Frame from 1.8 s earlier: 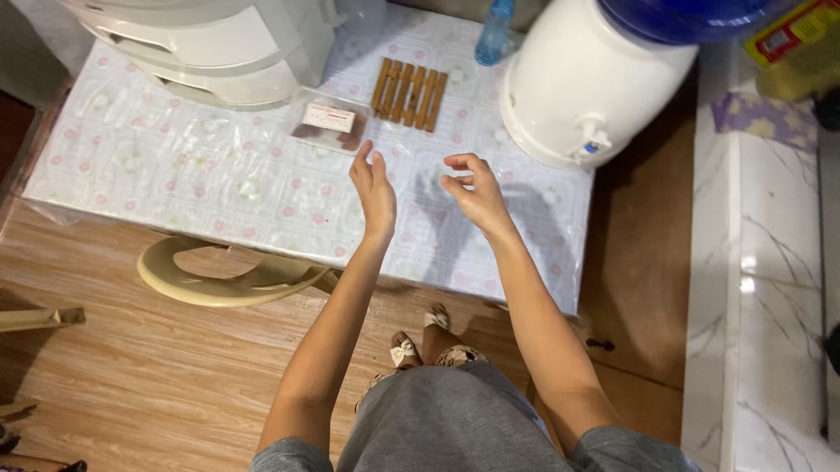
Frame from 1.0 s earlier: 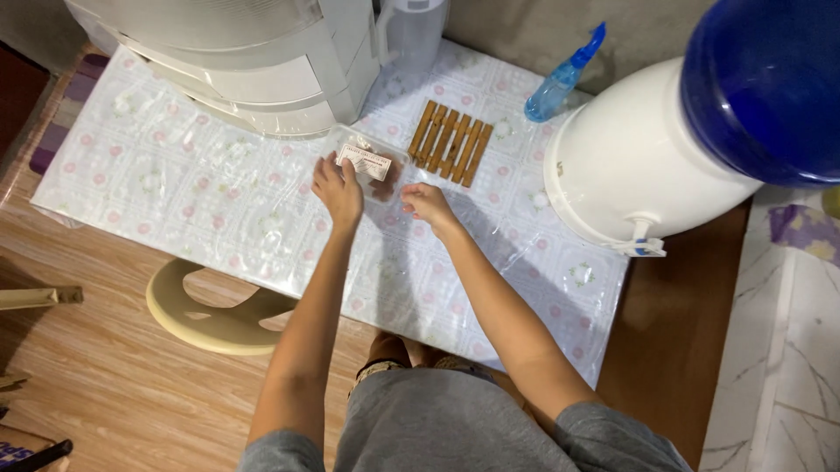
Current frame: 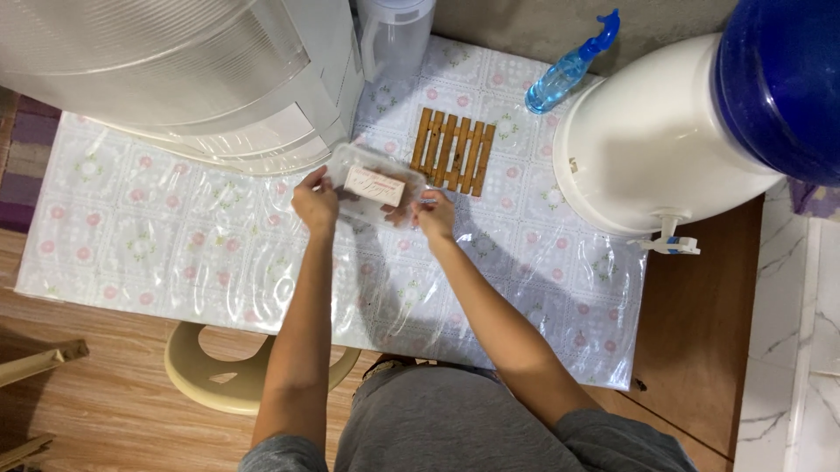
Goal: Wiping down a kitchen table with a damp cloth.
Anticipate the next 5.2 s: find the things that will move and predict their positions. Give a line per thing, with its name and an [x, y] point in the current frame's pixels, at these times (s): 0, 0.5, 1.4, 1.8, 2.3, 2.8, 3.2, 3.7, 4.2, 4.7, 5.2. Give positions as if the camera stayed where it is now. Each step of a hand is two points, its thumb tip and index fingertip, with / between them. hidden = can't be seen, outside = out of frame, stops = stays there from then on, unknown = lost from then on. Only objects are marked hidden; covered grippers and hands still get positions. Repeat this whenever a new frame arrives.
clear plastic food container with label: [375, 186] [466, 158] [458, 122] [464, 103] [477, 78] [485, 72] [487, 64] [483, 74] [523, 74] stops
slatted wooden trivet: [453, 152] [453, 152] [457, 94] [447, 129] [458, 104] [476, 102] [482, 98] [479, 107] [515, 108] stops
blue spray bottle: [566, 72] [566, 72] [544, 63] [545, 44] [552, 44] [561, 41] stops
purple floral cloth: [816, 198] [816, 198] [816, 198] [816, 198] [816, 198] [816, 198] [816, 198] [816, 198] [816, 198] [816, 198] [722, 153]
left hand: [325, 181]/[323, 169] [418, 157]/[418, 146] [436, 138]/[416, 152] [439, 112]/[413, 119] [451, 91]/[424, 107] [453, 86]/[441, 91] [458, 92]/[446, 92] [450, 99]/[434, 99] [620, 144]/[612, 125] [755, 202]/[750, 190] [774, 168]/[755, 163]
right hand: [412, 204]/[416, 199] [507, 168]/[508, 163] [533, 49]/[558, 41] [540, 26]/[570, 18] [536, 60]/[572, 44] [522, 97]/[521, 102] [518, 93]/[528, 84] [514, 111]/[532, 113] [629, 170]/[655, 146] [790, 300]/[801, 287] [802, 305]/[798, 294]

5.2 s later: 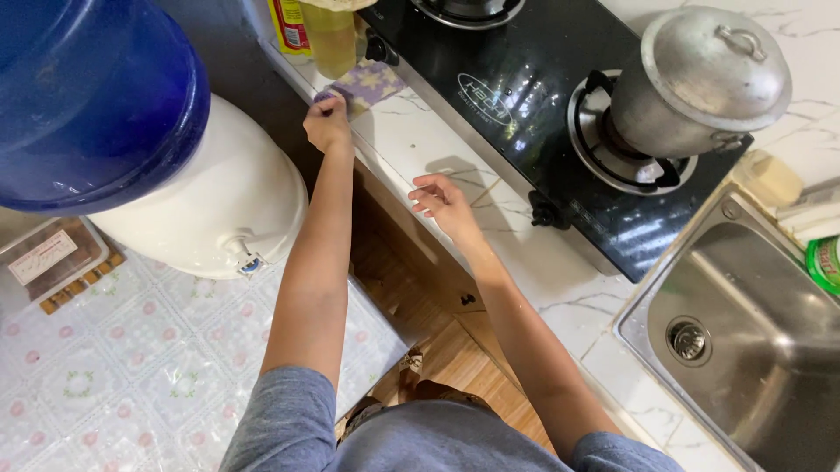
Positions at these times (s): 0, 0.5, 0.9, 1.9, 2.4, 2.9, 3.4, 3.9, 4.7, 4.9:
purple floral cloth: [365, 87] [359, 76] [382, 94] [416, 134] [430, 151] [484, 183] [505, 234] [708, 306] outside [822, 251]
translucent yellow jar: [332, 39] [332, 39] [332, 39] [358, 32] [350, 27] [377, 21] [377, 21] [377, 21] hidden hidden
left hand: [343, 99]/[332, 105] [343, 88]/[335, 87] [368, 107]/[363, 102] [371, 60]/[348, 52] [356, 57]/[326, 43] [487, 117]/[487, 124] [456, 187]/[467, 177] [680, 221]/[678, 237] outside [821, 232]/[823, 241]
right hand: [420, 192]/[416, 184] [410, 188]/[404, 182] [412, 181]/[410, 172] [446, 142]/[434, 128] [464, 165]/[449, 161] [499, 142]/[505, 155] [544, 217]/[554, 198] [835, 314]/[817, 320] outside outside

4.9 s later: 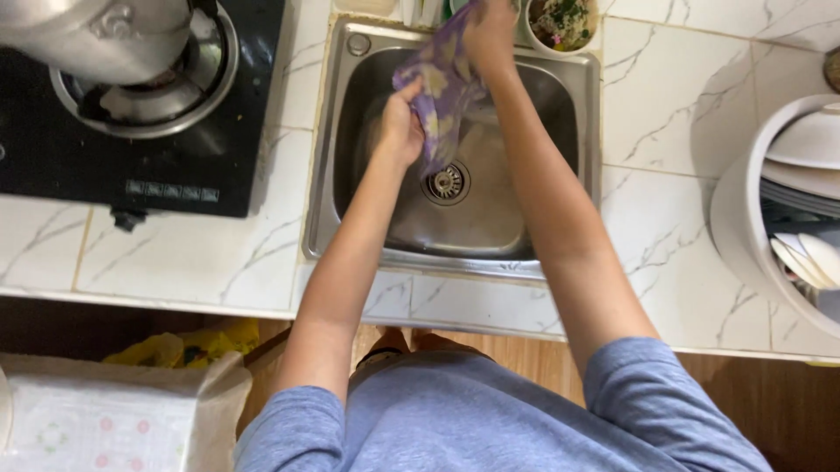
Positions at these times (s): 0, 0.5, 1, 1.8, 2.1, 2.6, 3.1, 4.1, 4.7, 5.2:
purple floral cloth: [442, 89] [466, 136] [481, 144] [451, 152] [445, 141] [437, 168] [446, 162] [437, 175] [462, 157] [429, 160]
left hand: [418, 79]/[434, 80] [466, 121]/[472, 111] [476, 79]/[474, 70] [464, 107]/[464, 104] [422, 99]/[422, 84] [427, 144]/[442, 153] [433, 159]/[434, 138] [426, 142]/[446, 156] [448, 169]/[444, 154] [429, 136]/[444, 145]
right hand: [478, 8]/outside [463, 94]/[456, 84] [486, 122]/[497, 98] [472, 105]/[472, 100] [467, 163]/[477, 150] [447, 126]/[445, 160] [458, 139]/[470, 120] [447, 135]/[439, 156] [468, 140]/[472, 129] [422, 136]/[425, 156]

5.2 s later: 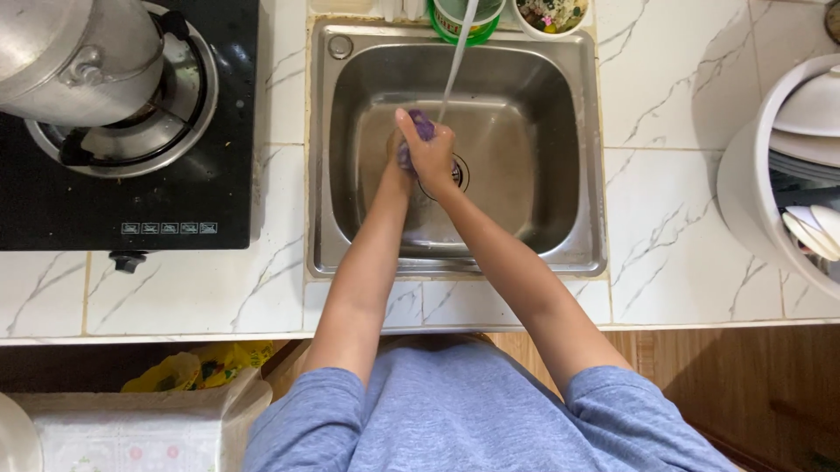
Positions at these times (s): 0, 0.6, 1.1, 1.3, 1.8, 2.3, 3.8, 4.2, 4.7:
purple floral cloth: [413, 139] [427, 121] [426, 123] [437, 144] [427, 137] [419, 128] [437, 116] [427, 131] [417, 159]
left hand: [411, 113]/[428, 121] [438, 167]/[431, 125] [416, 93]/[420, 87] [448, 108]/[450, 92] [423, 82]/[430, 114] [400, 75]/[410, 96] [455, 77]/[454, 78] [423, 63]/[429, 96] [411, 108]/[413, 128]
right hand: [404, 114]/[409, 135] [416, 115]/[421, 79] [462, 104]/[455, 114] [453, 119]/[428, 125] [421, 163]/[422, 150] [433, 139]/[427, 115] [422, 128]/[419, 113] [410, 156]/[420, 141] [415, 172]/[423, 164]

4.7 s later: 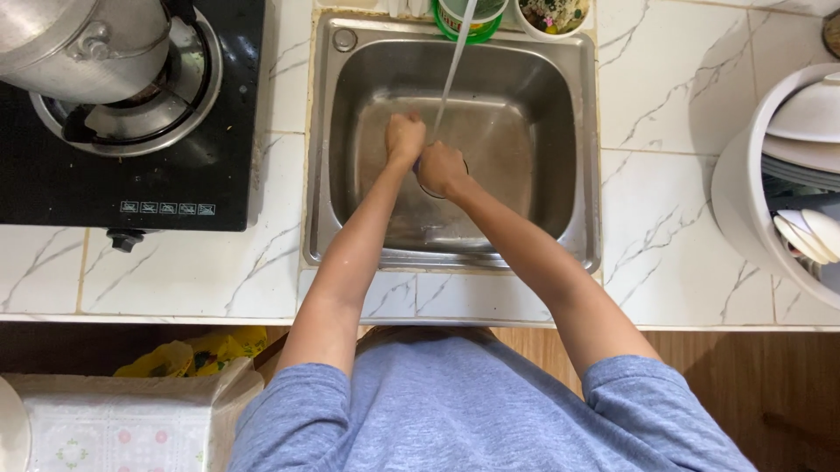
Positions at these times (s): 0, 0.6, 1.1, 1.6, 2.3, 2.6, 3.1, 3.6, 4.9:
purple floral cloth: [419, 160] [471, 173] [473, 179] [438, 159] [435, 165] [446, 162] [393, 213] [213, 438] outside
left hand: [414, 109]/[415, 129] outside [471, 129]/[482, 132] [430, 134]/[436, 127] [402, 137]/[405, 146] [395, 184]/[383, 152] [310, 223]/[312, 233] [182, 438]/[177, 441] outside
right hand: [416, 173]/[425, 165] [467, 193]/[484, 175] [481, 147]/[477, 123] [478, 137]/[496, 102] [491, 153]/[484, 114] [514, 118]/[516, 100] [458, 128]/[479, 124] [234, 409]/[226, 398] outside

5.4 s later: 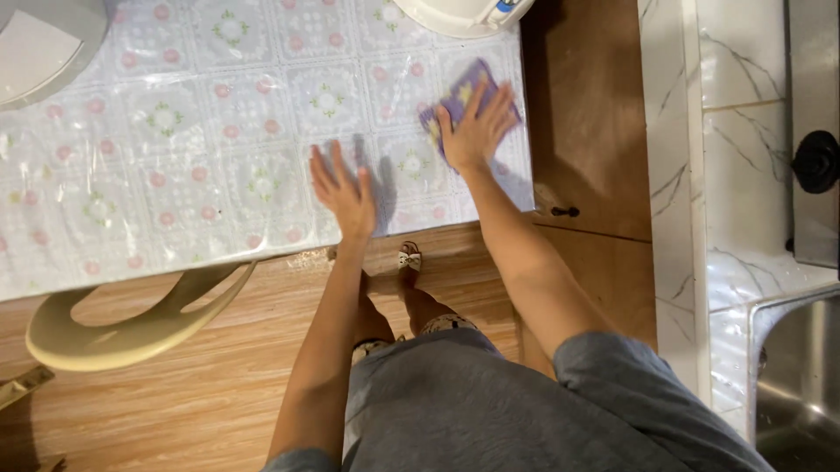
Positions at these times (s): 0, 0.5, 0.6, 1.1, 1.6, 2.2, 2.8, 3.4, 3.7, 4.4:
purple floral cloth: [465, 108] [391, 135] [376, 158] [511, 194] [546, 117] [437, 92] [460, 144] [424, 139] [314, 156] [489, 203]
left hand: [365, 167]/[337, 141] [342, 161]/[318, 136] [339, 159]/[314, 135] [395, 161]/[374, 131] [402, 153]/[380, 123] [365, 143]/[340, 120] [355, 147]/[331, 122] [323, 170]/[297, 145] [244, 203]/[220, 183] [291, 189]/[273, 162]
right hand: [445, 110]/[493, 85] [381, 145]/[370, 110] [359, 173]/[353, 140] [474, 177]/[520, 167] [502, 109]/[553, 88] [400, 104]/[421, 68] [445, 161]/[453, 130] [410, 142]/[436, 112] [295, 180]/[301, 140] [478, 202]/[507, 178]

